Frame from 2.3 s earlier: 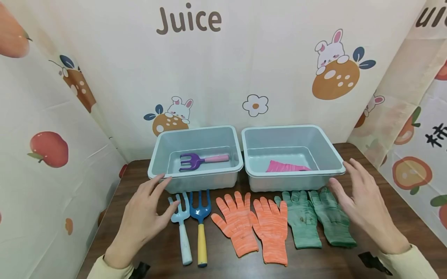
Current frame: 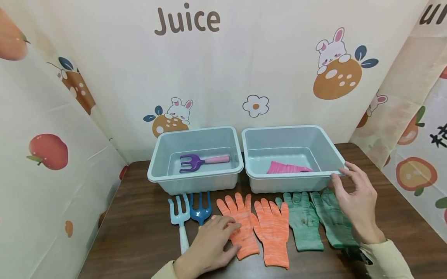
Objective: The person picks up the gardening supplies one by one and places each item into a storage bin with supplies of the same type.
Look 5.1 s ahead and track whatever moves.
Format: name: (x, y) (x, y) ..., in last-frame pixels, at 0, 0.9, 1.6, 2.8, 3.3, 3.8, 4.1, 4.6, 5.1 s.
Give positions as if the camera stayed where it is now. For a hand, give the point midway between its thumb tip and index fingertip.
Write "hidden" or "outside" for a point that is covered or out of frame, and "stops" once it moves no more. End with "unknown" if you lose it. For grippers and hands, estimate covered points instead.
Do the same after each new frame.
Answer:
orange knit glove: (239, 225) (237, 225) (233, 227) (238, 217) (243, 215) (253, 210) (257, 207) (264, 198) (268, 187)
left hand: (241, 238) (243, 248) (238, 240) (236, 216) (240, 211) (249, 205) (252, 202) (259, 194) (262, 185)

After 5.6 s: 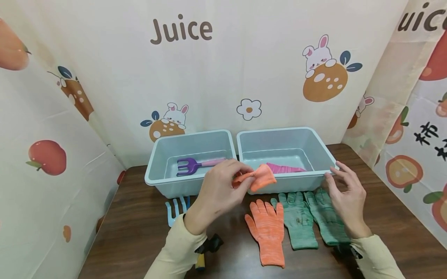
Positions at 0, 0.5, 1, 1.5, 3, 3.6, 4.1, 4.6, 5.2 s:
orange knit glove: (261, 177) (260, 163) (263, 161) (270, 158) (264, 151) (267, 147) stops
left hand: (254, 177) (252, 164) (257, 162) (263, 159) (260, 147) (263, 146) stops

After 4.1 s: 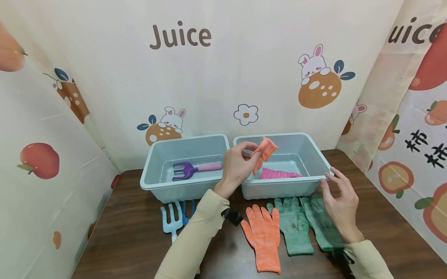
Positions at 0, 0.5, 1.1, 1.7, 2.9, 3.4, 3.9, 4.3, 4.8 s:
orange knit glove: (263, 152) (264, 150) (264, 153) (264, 172) stops
left hand: (261, 150) (262, 147) (261, 150) (261, 153) (259, 159) (260, 167) (263, 177) (267, 187) (270, 196)

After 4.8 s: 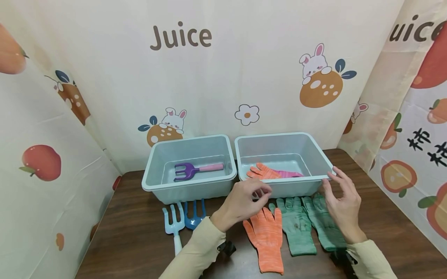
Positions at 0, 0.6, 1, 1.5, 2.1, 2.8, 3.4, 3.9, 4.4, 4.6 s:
left hand: (272, 196) (273, 204) (272, 207) (272, 213) (272, 220) (272, 230) (272, 235) stops

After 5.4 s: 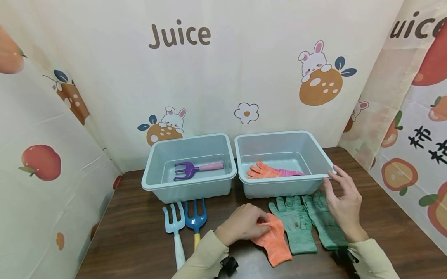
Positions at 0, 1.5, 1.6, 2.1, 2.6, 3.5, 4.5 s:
orange knit glove: (272, 236) (269, 222) (270, 222) (269, 218) (268, 215) (270, 210) (276, 202)
left hand: (272, 230) (267, 213) (268, 213) (267, 211) (266, 208) (268, 202) (273, 195)

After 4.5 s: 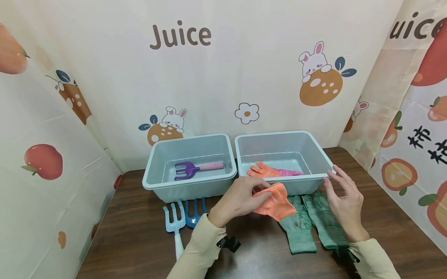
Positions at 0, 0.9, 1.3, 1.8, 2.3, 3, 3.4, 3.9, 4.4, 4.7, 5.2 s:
orange knit glove: (276, 201) (280, 197) (283, 194) (284, 190) (283, 184) (278, 168) (277, 162) (277, 160) (273, 158) stops
left hand: (272, 194) (276, 190) (279, 187) (281, 181) (280, 178) (273, 162) (273, 155) (273, 152) (268, 150) (268, 149) (271, 147)

